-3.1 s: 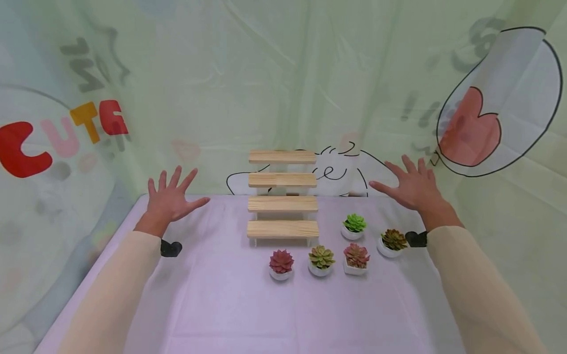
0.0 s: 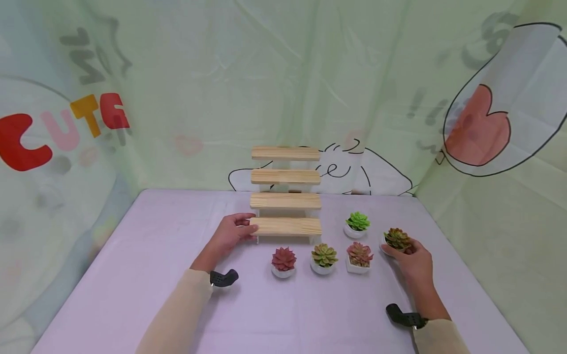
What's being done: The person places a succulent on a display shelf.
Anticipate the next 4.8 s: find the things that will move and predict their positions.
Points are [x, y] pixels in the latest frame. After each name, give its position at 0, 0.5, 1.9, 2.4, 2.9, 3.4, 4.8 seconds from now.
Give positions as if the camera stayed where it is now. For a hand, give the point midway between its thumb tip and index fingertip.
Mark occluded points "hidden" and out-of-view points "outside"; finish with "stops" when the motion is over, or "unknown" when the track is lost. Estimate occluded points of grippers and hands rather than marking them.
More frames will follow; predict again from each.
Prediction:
dark olive succulent in round white pot: [396, 242] [396, 241] [375, 224] [348, 209] [326, 200] [309, 191] [273, 151]
right hand: [408, 240] [407, 240] [387, 223] [358, 211] [336, 200] [320, 193] [285, 154]

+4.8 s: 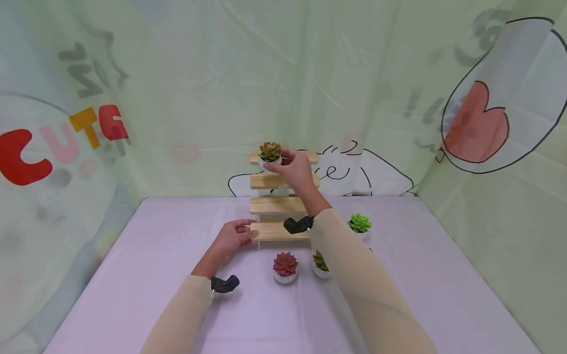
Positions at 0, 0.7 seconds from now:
dark olive succulent in round white pot: [270, 155] [266, 144]

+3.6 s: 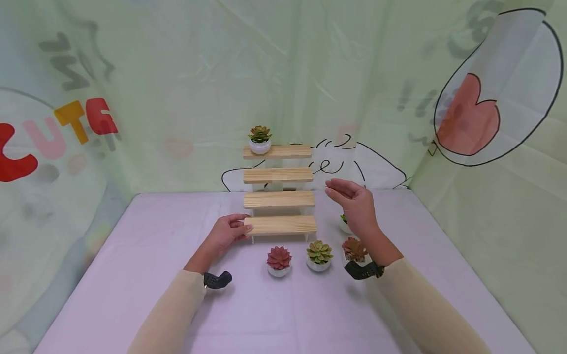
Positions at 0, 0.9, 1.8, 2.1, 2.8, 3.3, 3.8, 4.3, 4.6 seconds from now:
pink succulent in square white pot: [354, 252] [354, 252] [354, 253] [354, 253] [354, 253] [353, 253] [353, 240] [342, 218] [332, 204]
right hand: [340, 185] [360, 236] [363, 253] [364, 253] [363, 253] [362, 253] [361, 238] [353, 219] [343, 207]

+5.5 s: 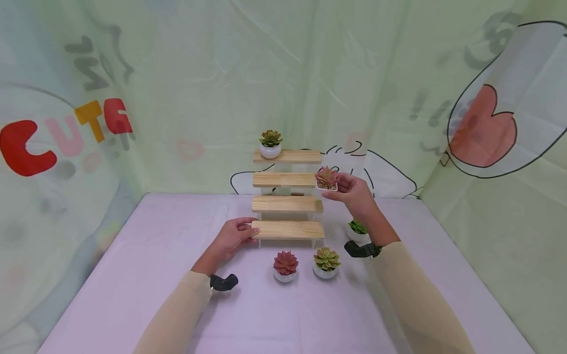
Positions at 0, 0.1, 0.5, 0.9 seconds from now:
pink succulent in square white pot: [326, 181] [325, 176] [315, 160] [310, 147]
right hand: [338, 183] [336, 179] [329, 162] [325, 149]

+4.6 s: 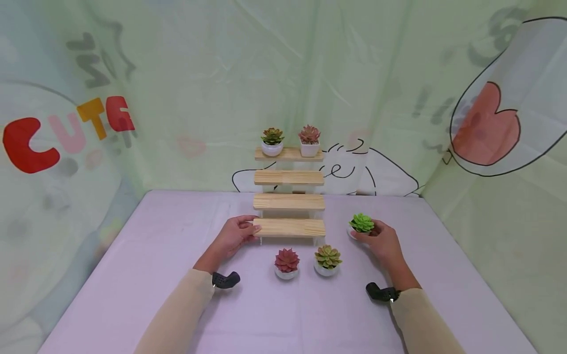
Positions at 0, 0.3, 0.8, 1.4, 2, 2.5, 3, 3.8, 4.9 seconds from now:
bright green succulent in round white pot: [361, 226] [361, 226] [361, 226] [358, 222] [337, 202] [311, 187] [294, 179] [274, 169] [273, 168]
right hand: [372, 226] [372, 227] [371, 226] [367, 221] [347, 202] [322, 188] [305, 179] [286, 171] [294, 172]

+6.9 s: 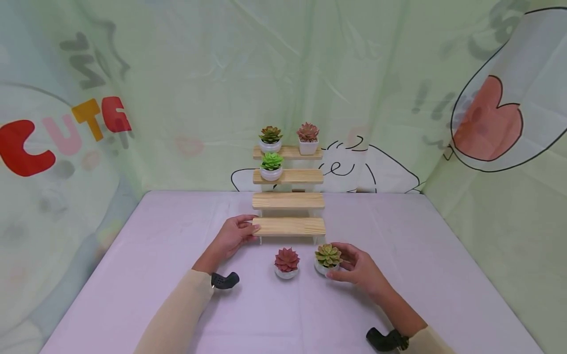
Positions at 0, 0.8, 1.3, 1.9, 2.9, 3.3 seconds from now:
yellow-green succulent in round white pot: [328, 259] [328, 259] [329, 257] [327, 251] [316, 226] [312, 211]
right hand: [341, 257] [338, 259] [339, 257] [337, 251] [327, 226] [325, 211]

